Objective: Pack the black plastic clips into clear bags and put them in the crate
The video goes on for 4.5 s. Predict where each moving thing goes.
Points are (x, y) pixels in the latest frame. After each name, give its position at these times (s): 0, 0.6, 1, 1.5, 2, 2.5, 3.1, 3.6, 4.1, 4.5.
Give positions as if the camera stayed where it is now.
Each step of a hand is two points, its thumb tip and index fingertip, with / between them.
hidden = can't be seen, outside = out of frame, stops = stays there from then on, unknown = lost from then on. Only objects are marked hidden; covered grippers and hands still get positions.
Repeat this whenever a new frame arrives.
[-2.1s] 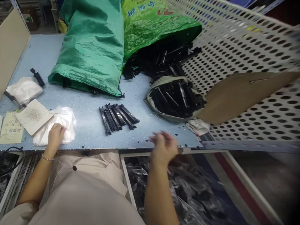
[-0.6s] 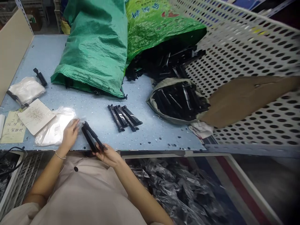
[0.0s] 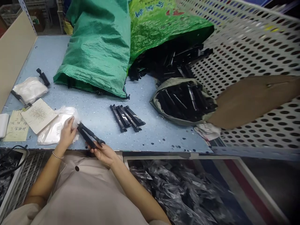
bunch of black plastic clips: (90, 136) (100, 127) (161, 139) hidden hidden hidden hidden hidden hidden hidden
bunch of black plastic clips: (120, 118) (120, 118) (120, 118) (120, 118) (117, 115) (74, 118) (77, 135) (143, 125) hidden hidden
clear plastic bag: (76, 122) (95, 124) (165, 132) hidden hidden hidden hidden hidden hidden hidden
clear plastic bag: hidden hidden hidden hidden hidden (62, 126) (68, 120) (144, 122) hidden hidden
left hand: (76, 128)/(76, 117) (87, 138)/(93, 128) (108, 153)/(119, 146) (72, 131)/(70, 130) (66, 127)/(65, 127) (59, 129)/(59, 128) (67, 134)/(72, 124) (84, 139)/(92, 132) (73, 129)/(71, 129) (67, 127)/(66, 130)
right hand: (94, 143)/(90, 143) (99, 137)/(101, 131) (153, 149)/(155, 148) (218, 154)/(219, 158) (120, 121)/(121, 118) (74, 125)/(74, 125) (79, 138)/(80, 137) (142, 135)/(142, 134) (223, 160)/(229, 158) (130, 118)/(131, 117)

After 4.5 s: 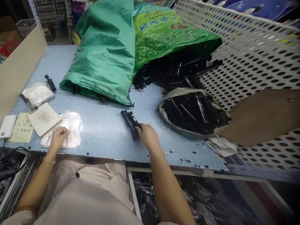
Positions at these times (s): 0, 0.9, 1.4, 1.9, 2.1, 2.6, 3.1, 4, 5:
bunch of black plastic clips: (131, 124) (79, 140) (89, 127) (207, 198) hidden hidden hidden hidden hidden
clear plastic bag: hidden (72, 124) (90, 126) (198, 193) hidden hidden hidden hidden hidden
teal green woven sack: (104, 55) (104, 55) (104, 55) (104, 55) (104, 55) (104, 55) (104, 45) (102, 55) (102, 55)
handful of black plastic clips: hidden hidden hidden hidden hidden hidden hidden (110, 116) (99, 132)
left hand: (69, 131)/(68, 134) (66, 129)/(69, 122) (85, 149)/(94, 142) (90, 142)/(95, 137) (89, 144)/(94, 139) (79, 108)/(82, 103) (89, 68)/(83, 65) (98, 105)/(99, 102) (96, 131)/(94, 130)
right hand: (134, 127)/(135, 126) (84, 143)/(84, 144) (91, 135)/(93, 133) (213, 194)/(210, 200) (238, 192)/(233, 195) (122, 115)/(117, 112) (117, 77)/(118, 77) (110, 104)/(111, 95) (104, 123)/(106, 124)

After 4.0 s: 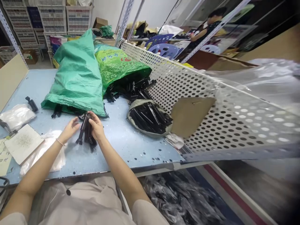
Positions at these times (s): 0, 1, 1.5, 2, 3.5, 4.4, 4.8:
handful of black plastic clips: (87, 131) (79, 148) (79, 149) (72, 146) (73, 151) (83, 155) (83, 155)
left hand: (78, 122)/(79, 118) (79, 146)/(78, 145) (79, 141)/(86, 138) (77, 139)/(77, 136) (77, 145)/(73, 132) (69, 141)/(69, 135) (74, 148)/(73, 139)
right hand: (88, 119)/(88, 111) (85, 137)/(88, 138) (83, 146)/(82, 155) (81, 142)/(81, 152) (80, 133)/(79, 138) (73, 149)/(74, 150) (74, 114)/(73, 113)

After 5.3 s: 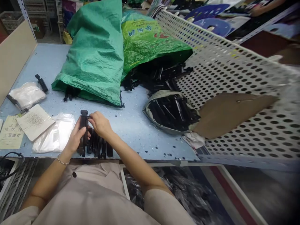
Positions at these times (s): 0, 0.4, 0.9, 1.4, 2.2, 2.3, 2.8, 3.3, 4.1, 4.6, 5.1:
bunch of black plastic clips: (83, 130) (76, 127) (86, 141) (102, 130) stops
bunch of black plastic clips: hidden hidden hidden hidden (76, 130) (77, 131) (84, 135) (85, 136) (82, 158) (91, 124) (66, 126)
left hand: (85, 126)/(83, 116) (79, 122)/(80, 118) (81, 137)/(82, 127) (75, 124)/(73, 117) (80, 125)/(81, 124) (81, 125)/(83, 125) (88, 128)/(90, 131) (87, 141)/(84, 135) (85, 146)/(89, 165) (66, 134)/(65, 136) (59, 134)/(57, 135)
right hand: (88, 120)/(88, 118) (82, 136)/(85, 138) (73, 103)/(73, 100) (81, 105)/(79, 103) (82, 136)/(83, 136) (81, 146)/(82, 142) (88, 155)/(88, 148) (93, 148)/(92, 148) (95, 157)/(89, 144) (91, 136)/(90, 133) (70, 131)/(68, 132)

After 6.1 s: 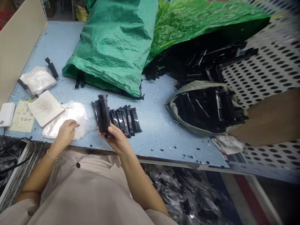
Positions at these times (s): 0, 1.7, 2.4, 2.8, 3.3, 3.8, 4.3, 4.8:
bunch of black plastic clips: (114, 121) (114, 121) (114, 121) (114, 121) (114, 121) (114, 121) (105, 116) (91, 119)
bunch of black plastic clips: (96, 111) (96, 111) (96, 113) (108, 147) (138, 130) hidden hidden hidden
clear plastic bag: hidden (103, 126) (76, 112) (105, 114) (137, 125) hidden hidden hidden
left hand: (73, 127)/(80, 125) (99, 129)/(93, 122) (67, 120)/(68, 113) (93, 121)/(94, 111) (112, 147)/(124, 140) (79, 125)/(76, 123) (70, 120)/(68, 121) (78, 128)/(74, 128)
right hand: (107, 127)/(101, 126) (231, 177)/(216, 171) (102, 117)/(103, 116) (115, 151)/(110, 145) (144, 140)/(145, 136) unknown

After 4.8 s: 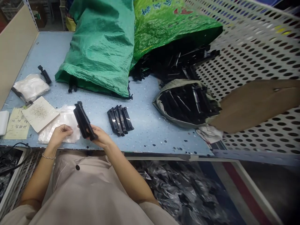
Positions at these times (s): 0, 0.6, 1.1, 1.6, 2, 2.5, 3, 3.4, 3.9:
bunch of black plastic clips: (84, 121) (78, 136) (181, 143) hidden hidden hidden hidden hidden hidden
bunch of black plastic clips: (116, 121) (116, 121) (116, 121) (116, 121) (113, 123) (80, 123) (98, 139) (102, 133) (113, 131)
clear plastic bag: (69, 124) (70, 120) (189, 139) hidden hidden hidden hidden hidden hidden
clear plastic bag: hidden hidden hidden hidden hidden (70, 124) (88, 128) (98, 125) (116, 121)
left hand: (73, 131)/(69, 131) (66, 130)/(70, 119) (94, 140)/(100, 133) (71, 127)/(72, 130) (66, 126)/(63, 123) (73, 129)/(71, 129) (81, 128)/(85, 122) (92, 144)/(101, 141) (105, 127)/(105, 123)
right hand: (85, 129)/(83, 128) (81, 143)/(81, 143) (168, 145)/(168, 143) (193, 144)/(193, 142) (110, 116)/(104, 117) (83, 126)/(79, 127) (99, 142)/(98, 142) (102, 137)/(100, 126) (111, 136)/(113, 125)

